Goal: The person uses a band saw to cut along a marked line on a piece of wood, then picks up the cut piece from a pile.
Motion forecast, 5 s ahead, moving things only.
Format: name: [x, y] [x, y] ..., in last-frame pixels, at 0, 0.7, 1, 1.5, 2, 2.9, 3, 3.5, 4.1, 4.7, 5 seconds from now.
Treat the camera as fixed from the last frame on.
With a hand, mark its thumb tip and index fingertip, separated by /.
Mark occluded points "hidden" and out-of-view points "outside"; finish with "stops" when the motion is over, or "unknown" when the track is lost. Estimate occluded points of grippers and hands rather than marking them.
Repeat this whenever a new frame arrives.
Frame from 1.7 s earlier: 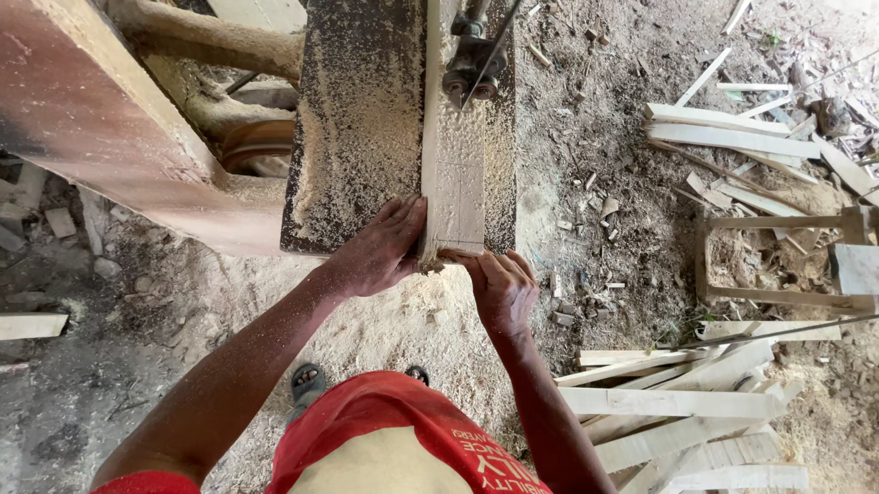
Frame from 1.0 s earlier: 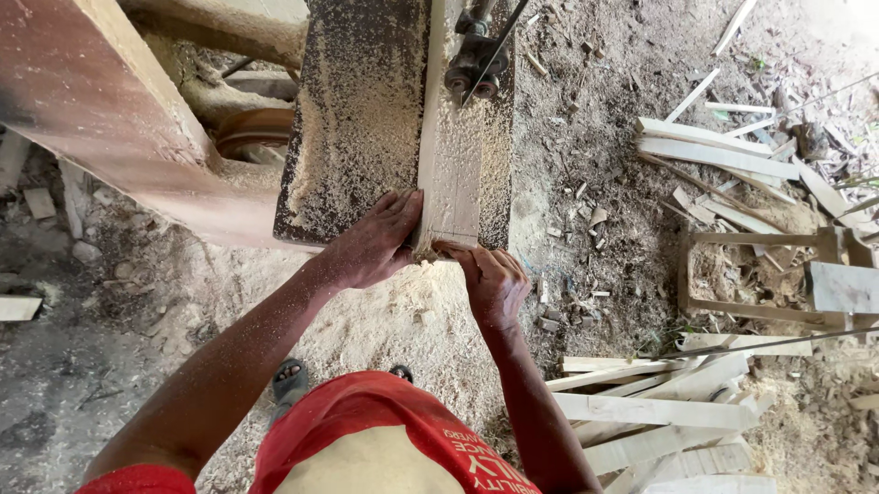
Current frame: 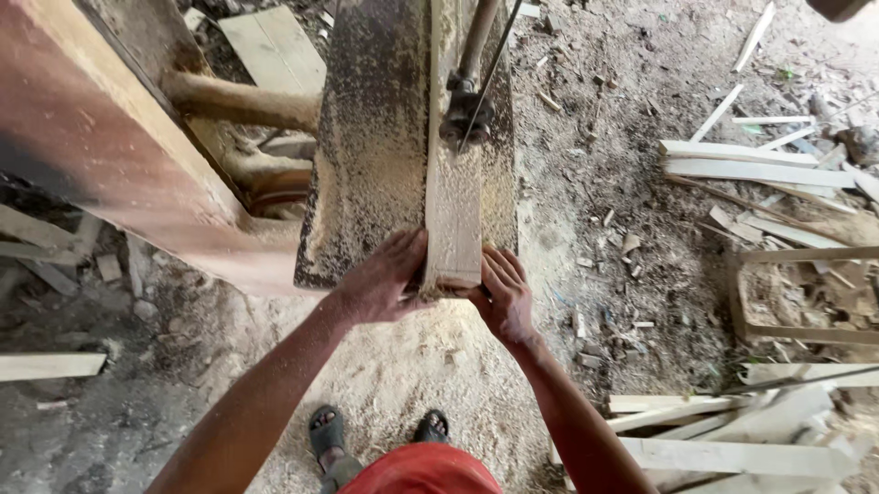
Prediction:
left hand: [434, 306]/[424, 228] [432, 297]/[427, 237] [430, 292]/[427, 237] [427, 292]/[421, 235] [432, 287]/[424, 234] [421, 275]/[426, 227] [421, 280]/[426, 230] [432, 282]/[426, 228] [428, 281]/[425, 227] [434, 275]/[424, 231] [435, 278]/[424, 228]
right hand: [459, 287]/[475, 250] [465, 278]/[475, 250] [462, 278]/[471, 253] [459, 273]/[463, 250] [461, 271]/[463, 254] [460, 270]/[462, 253] [461, 268]/[465, 250] [460, 268]/[464, 249] [459, 265]/[466, 254] stops

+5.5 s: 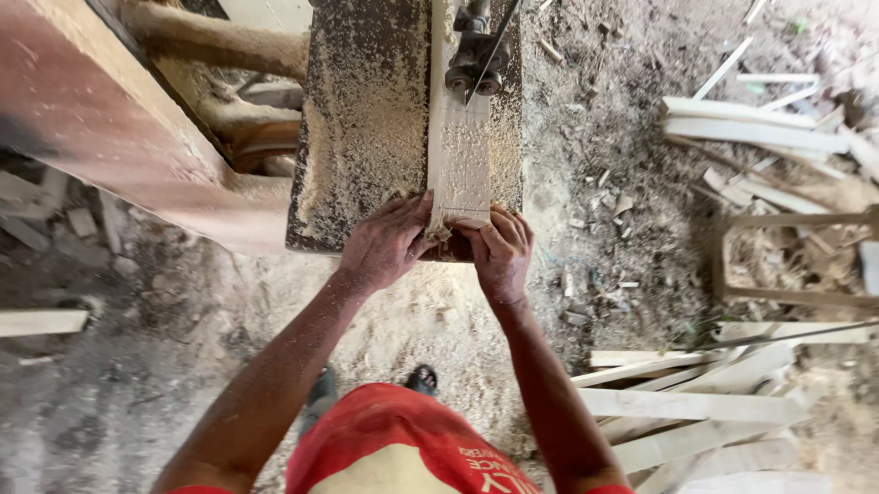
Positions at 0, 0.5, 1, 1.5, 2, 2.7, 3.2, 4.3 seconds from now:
left hand: [439, 243]/[432, 190] [436, 237]/[429, 189] [437, 237]/[430, 188] [436, 231]/[430, 187] [435, 228]/[430, 185] [436, 226]/[429, 184] [426, 243]/[422, 155] [429, 247]/[424, 151]
right hand: [469, 224]/[468, 221] [468, 224]/[468, 216] [469, 225]/[471, 216] [471, 223]/[473, 213] [469, 219]/[473, 215] [469, 218]/[469, 214] [460, 225]/[452, 223] [461, 219]/[449, 215]

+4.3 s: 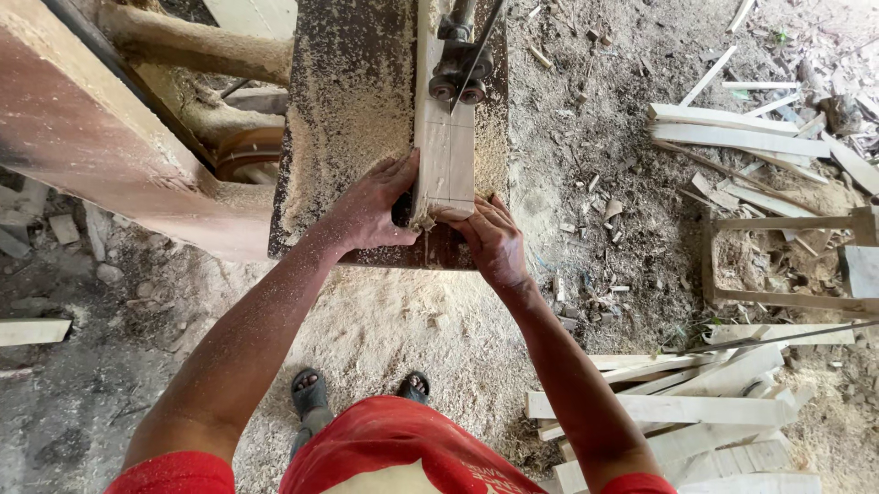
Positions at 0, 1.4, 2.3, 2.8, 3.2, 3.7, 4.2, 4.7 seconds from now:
left hand: [423, 247]/[416, 151] [416, 239]/[410, 144] [417, 235]/[407, 140] stops

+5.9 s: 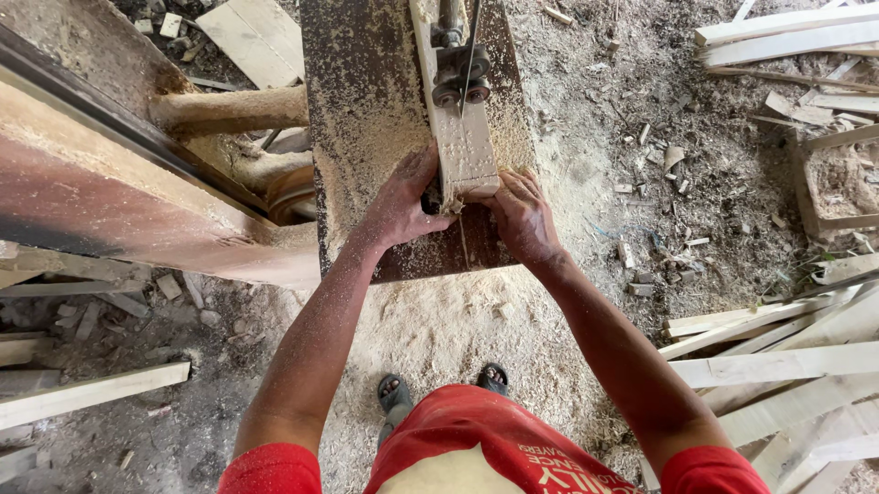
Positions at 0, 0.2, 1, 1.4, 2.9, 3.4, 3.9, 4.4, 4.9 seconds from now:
left hand: [455, 227]/[436, 136] [456, 227]/[434, 137] [458, 227]/[434, 139] [457, 224]/[431, 132] [461, 222]/[441, 138] [457, 222]/[438, 135] [455, 216]/[439, 135] [461, 212]/[439, 127] [460, 208]/[442, 124]

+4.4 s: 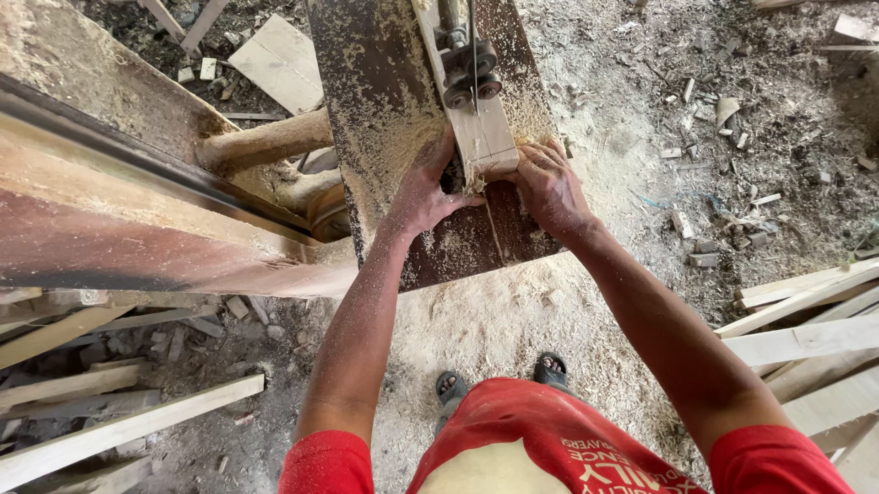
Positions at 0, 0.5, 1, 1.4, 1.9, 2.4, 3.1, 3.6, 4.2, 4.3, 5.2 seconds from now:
pale wooden plank with pencil marks: [468, 99] [467, 98] [469, 98] [469, 93] [469, 77] [467, 86] stops
left hand: [486, 205]/[453, 124] [484, 201]/[454, 120] [485, 204]/[453, 123] [487, 201]/[454, 130] [476, 187]/[465, 155] [472, 182]/[463, 157] [471, 182]/[462, 161] [470, 183]/[451, 158] [473, 182]/[451, 163] [472, 182]/[453, 148] [470, 174]/[454, 143]
right hand: [510, 175]/[494, 175] [511, 169]/[495, 166] [506, 167]/[496, 172] [508, 169]/[494, 172] [510, 164]/[499, 165] [504, 159]/[485, 167] [517, 165]/[499, 162] [508, 156]/[496, 159] [508, 159]/[504, 154] [510, 159]/[500, 156] [513, 150]/[504, 144]

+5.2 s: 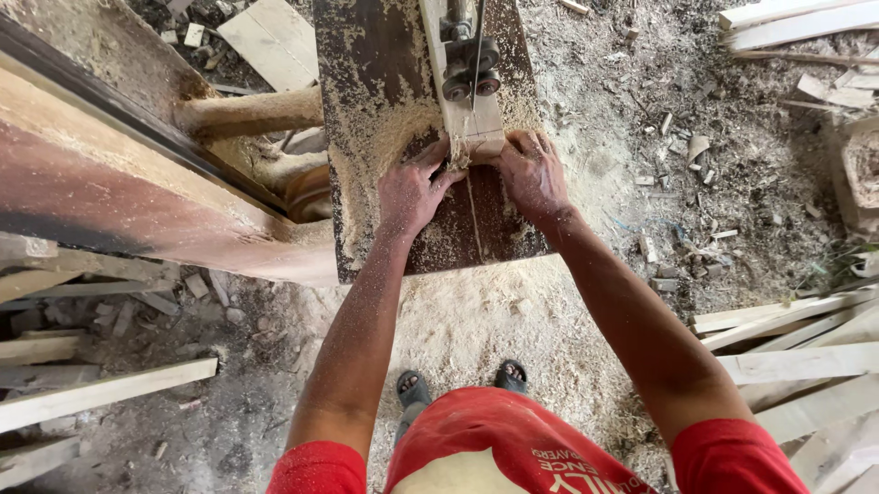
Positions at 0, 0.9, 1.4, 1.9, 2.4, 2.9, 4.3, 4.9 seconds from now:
left hand: [461, 173]/[448, 141] [459, 170]/[440, 148] [470, 176]/[447, 128] [472, 175]/[446, 128] [472, 171]/[449, 125] [468, 165]/[436, 110] [470, 166]/[446, 125] [473, 163]/[450, 123]
right hand: [504, 155]/[496, 149] [499, 147]/[498, 144] [506, 163]/[478, 162] [504, 160]/[480, 155] [503, 157]/[479, 154] [502, 156]/[483, 152] [509, 145]/[490, 145] [503, 143]/[493, 137]

